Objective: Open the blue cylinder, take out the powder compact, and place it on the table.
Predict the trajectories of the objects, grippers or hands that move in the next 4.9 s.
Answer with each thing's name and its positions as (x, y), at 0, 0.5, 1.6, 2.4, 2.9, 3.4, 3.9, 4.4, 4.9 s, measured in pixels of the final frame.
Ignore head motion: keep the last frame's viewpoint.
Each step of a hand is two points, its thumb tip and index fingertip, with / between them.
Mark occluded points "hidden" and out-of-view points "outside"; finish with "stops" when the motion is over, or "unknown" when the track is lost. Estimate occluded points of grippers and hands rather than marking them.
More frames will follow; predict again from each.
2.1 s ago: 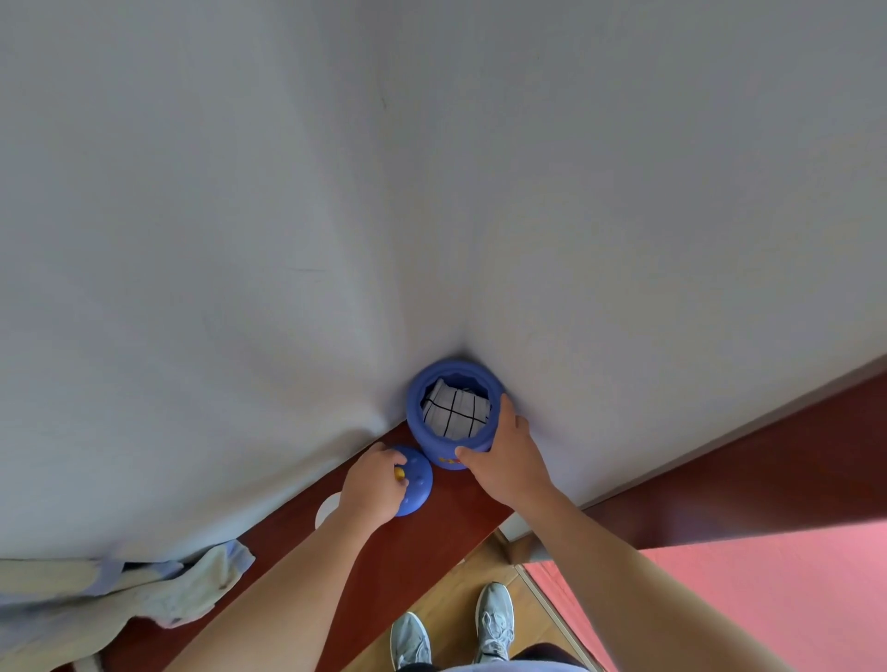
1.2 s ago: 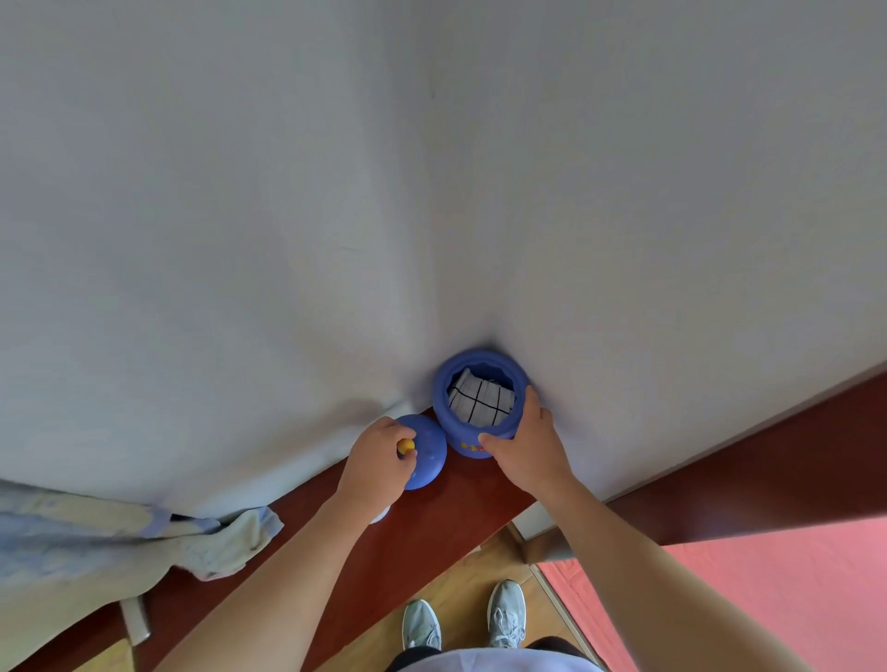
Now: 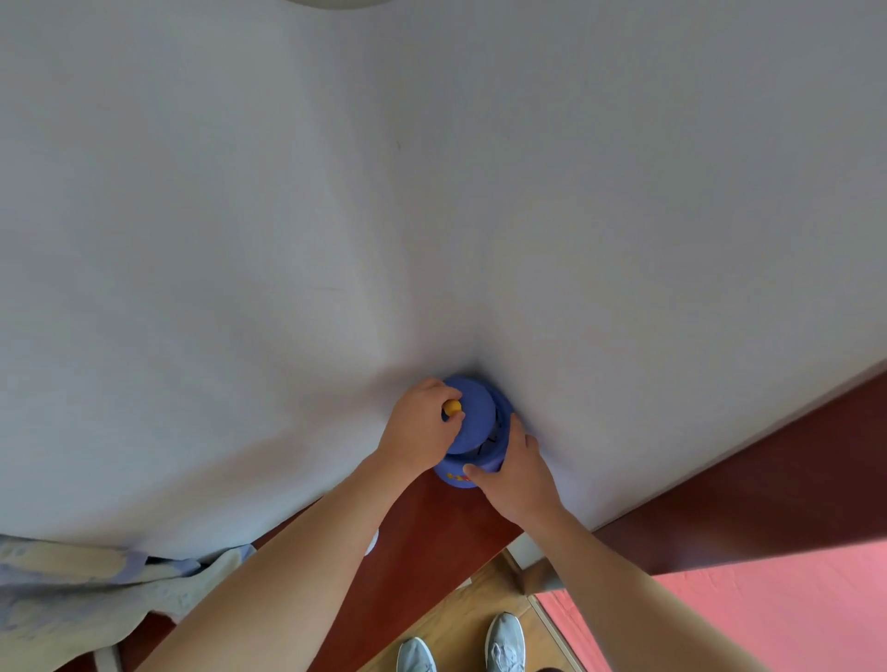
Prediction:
left hand: (454, 410)/(457, 405) (467, 416)/(465, 423) (466, 410)/(454, 387) (410, 445)/(389, 408) (431, 437)/(423, 407) (470, 421)/(469, 406) (461, 413)/(455, 424) (465, 416)/(464, 420) (437, 423)/(425, 390)

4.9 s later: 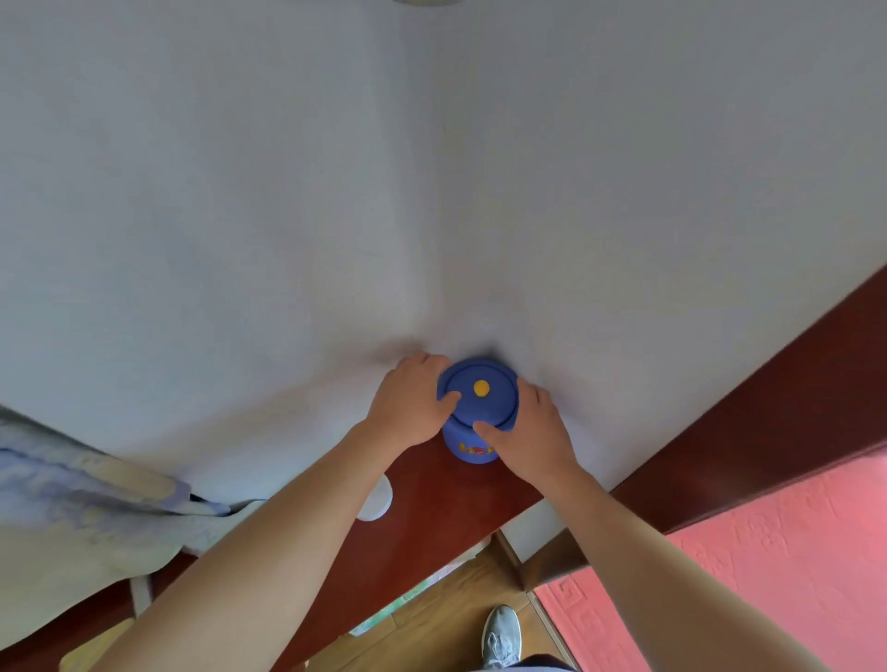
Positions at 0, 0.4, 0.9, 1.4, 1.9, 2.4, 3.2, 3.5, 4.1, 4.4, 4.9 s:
left hand: (456, 390)/(447, 362) (392, 428)/(375, 388) (303, 480)/(290, 453) (286, 575)/(261, 539) outside outside unknown
right hand: (478, 422)/(514, 379) (470, 428)/(488, 390) (442, 442)/(449, 415) (444, 491)/(451, 469) (297, 639)/(304, 587) outside unknown

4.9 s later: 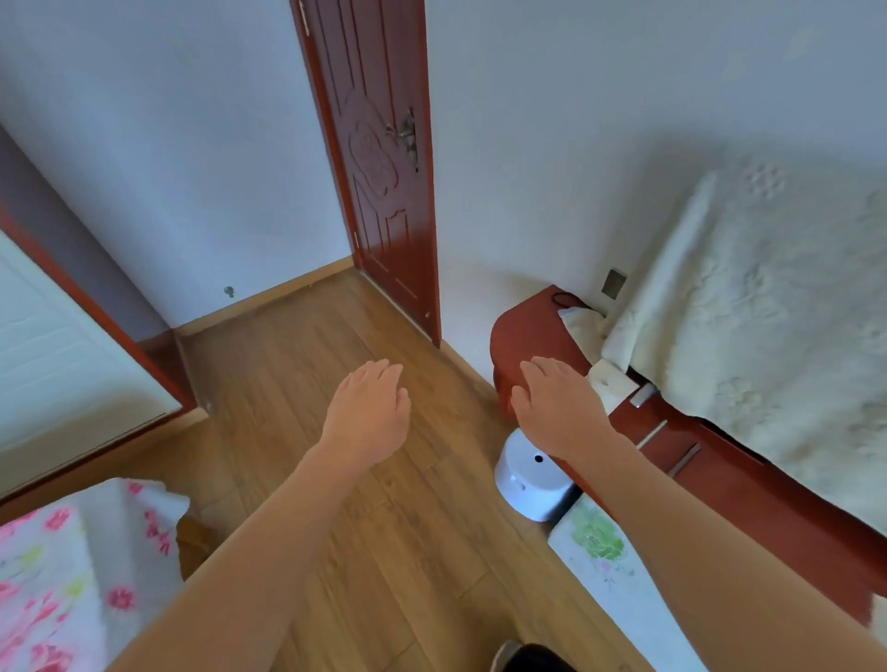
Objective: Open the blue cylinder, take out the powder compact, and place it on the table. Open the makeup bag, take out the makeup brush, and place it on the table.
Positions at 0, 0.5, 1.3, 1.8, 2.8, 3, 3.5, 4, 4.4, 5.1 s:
cream makeup pouch with snap flap: (607, 389) (607, 389) (607, 389) (607, 389) (594, 393) (593, 392) (596, 371) (598, 349) (602, 335) (605, 328)
left hand: (404, 382)/(398, 359) (496, 299)/(494, 286) (566, 308)/(574, 303) (588, 353)/(589, 342) (591, 394)/(592, 384) (591, 395)/(592, 383) (590, 372)/(599, 363) (594, 349)/(609, 342) (597, 337)/(610, 327) (595, 338)/(611, 322)
right hand: (525, 380)/(533, 394) (599, 318)/(603, 321) (646, 356)/(658, 353) (627, 379)/(643, 369) (610, 392)/(622, 378) (610, 392)/(621, 378) (613, 376)/(621, 361) (629, 340)/(629, 336) (629, 318)/(630, 320) (656, 286)/(653, 287)

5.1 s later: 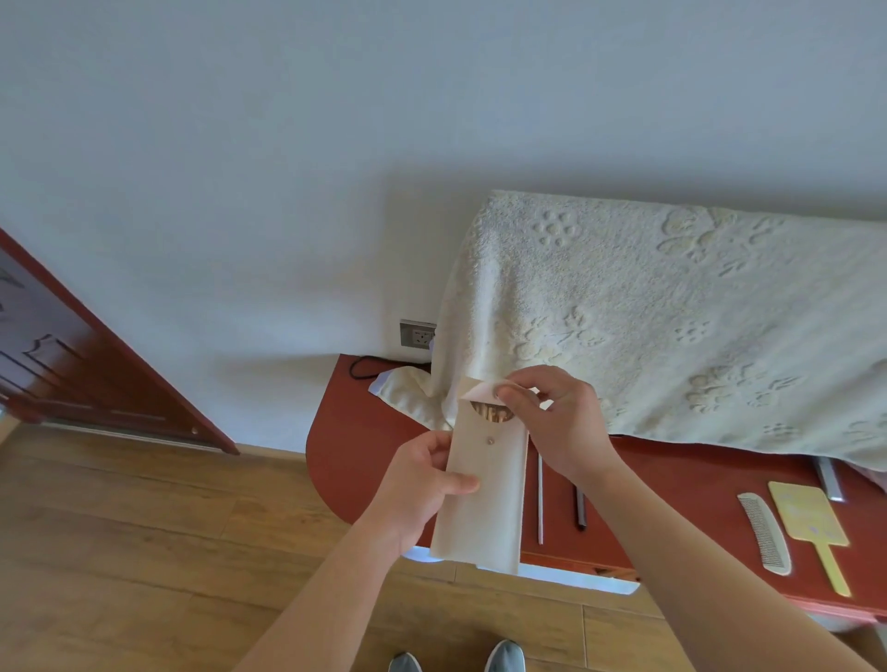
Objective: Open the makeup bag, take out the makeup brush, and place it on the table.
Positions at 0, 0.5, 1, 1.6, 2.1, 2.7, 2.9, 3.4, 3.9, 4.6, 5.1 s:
cream makeup pouch with snap flap: (484, 479) (486, 492) (481, 487) (486, 493) (487, 486) (473, 497) (470, 498) (471, 493) (465, 506) (456, 496) (448, 494)
makeup brushes in clear sleeves: (498, 414) (503, 419) (491, 415) (502, 422) (506, 415) (498, 404) (497, 403) (504, 401) (512, 393) (501, 390) (494, 390)
left hand: (476, 491)/(474, 448) (475, 503)/(475, 460) (471, 497)/(470, 454) (476, 509)/(477, 460) (475, 502)/(477, 453) (456, 507)/(464, 460) (455, 508)/(460, 463) (457, 503)/(463, 463) (453, 513)/(457, 474) (446, 502)/(447, 466) (438, 502)/(443, 468)
right hand: (504, 388)/(502, 391) (523, 378)/(538, 371) (501, 403)/(510, 366) (507, 415)/(504, 398) (507, 400)/(511, 400) (510, 368)/(510, 372) (512, 366)/(516, 373) (521, 362)/(521, 369) (546, 331)/(545, 342) (539, 334)/(537, 349) (535, 331)/(525, 347)

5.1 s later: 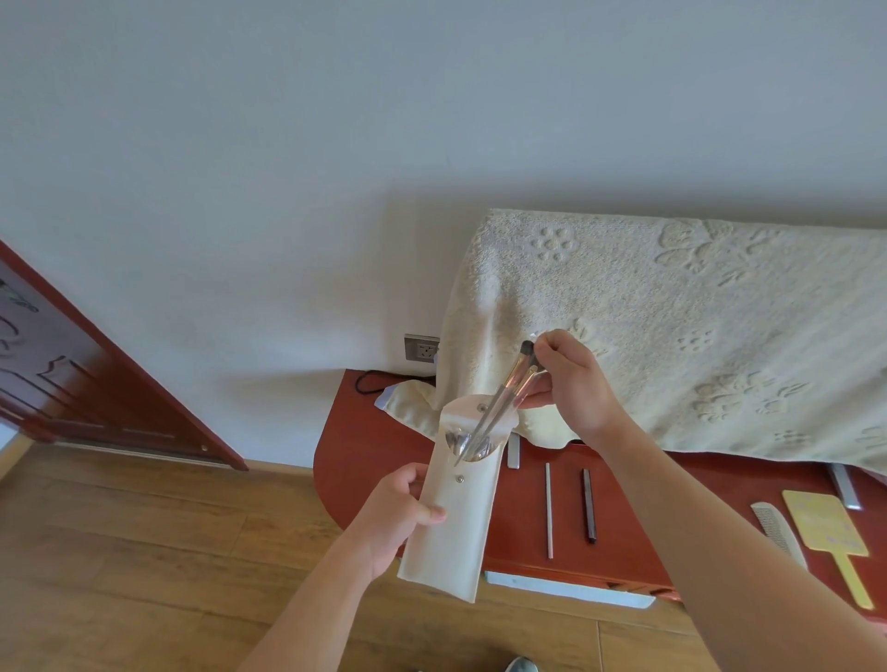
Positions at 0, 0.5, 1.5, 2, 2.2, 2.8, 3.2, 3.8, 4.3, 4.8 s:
cream makeup pouch with snap flap: (455, 510) (454, 491) (470, 471) (473, 473) (473, 479) (473, 481) (476, 483) (490, 479) (499, 472) (502, 471)
makeup brushes in clear sleeves: (498, 405) (502, 392) (506, 438) (505, 453) (505, 462) (520, 476) (553, 485) (566, 489) (570, 479) (573, 475)
left hand: (445, 518)/(449, 483) (444, 499)/(449, 464) (459, 481)/(463, 445) (465, 485)/(471, 442) (478, 477)/(484, 443) (487, 447)/(482, 437) (485, 447)/(487, 443) (498, 443)/(498, 435) (502, 437)/(504, 425) (509, 437)/(506, 424)
right hand: (537, 345)/(527, 360) (543, 337)/(533, 350) (529, 367)/(525, 383) (526, 378)/(526, 393) (523, 385)/(522, 400) (536, 399)/(536, 412) (566, 405)/(563, 419) (580, 415)/(581, 428) (579, 405)/(580, 419) (582, 403)/(584, 416)

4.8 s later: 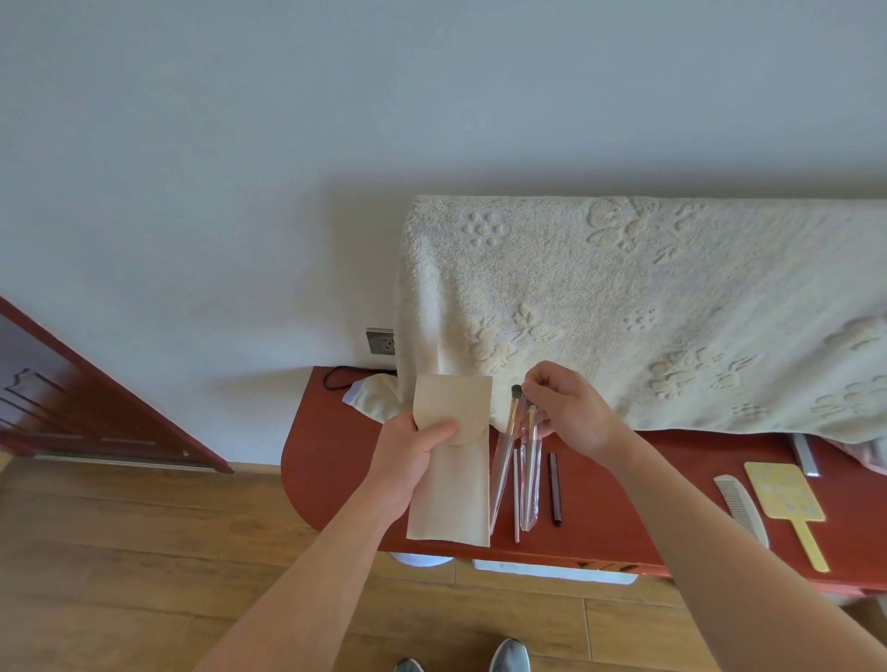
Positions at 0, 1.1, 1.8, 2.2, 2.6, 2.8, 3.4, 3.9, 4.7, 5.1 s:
cream makeup pouch with snap flap: (452, 460) (458, 471) (450, 480) stops
makeup brushes in clear sleeves: (517, 460) (558, 479) (588, 496) (585, 502) (584, 504) (588, 503) (588, 502) stops
left hand: (458, 426)/(457, 413) (466, 439)/(462, 432) (454, 454)/(455, 451) (453, 452)/(451, 455) (449, 452)/(446, 454) (449, 452)/(445, 455) (454, 450)/(427, 435) (464, 452)/(437, 430) (513, 488)/(509, 486) (512, 486)/(515, 480)
right hand: (527, 387)/(528, 400) (568, 417)/(567, 427) (596, 443)/(592, 450) (589, 447)/(587, 456) (582, 448)/(582, 453) (582, 446)/(583, 450) (583, 444)/(590, 442) (583, 440)/(588, 422) (585, 448)/(593, 432) (589, 451)/(593, 439)

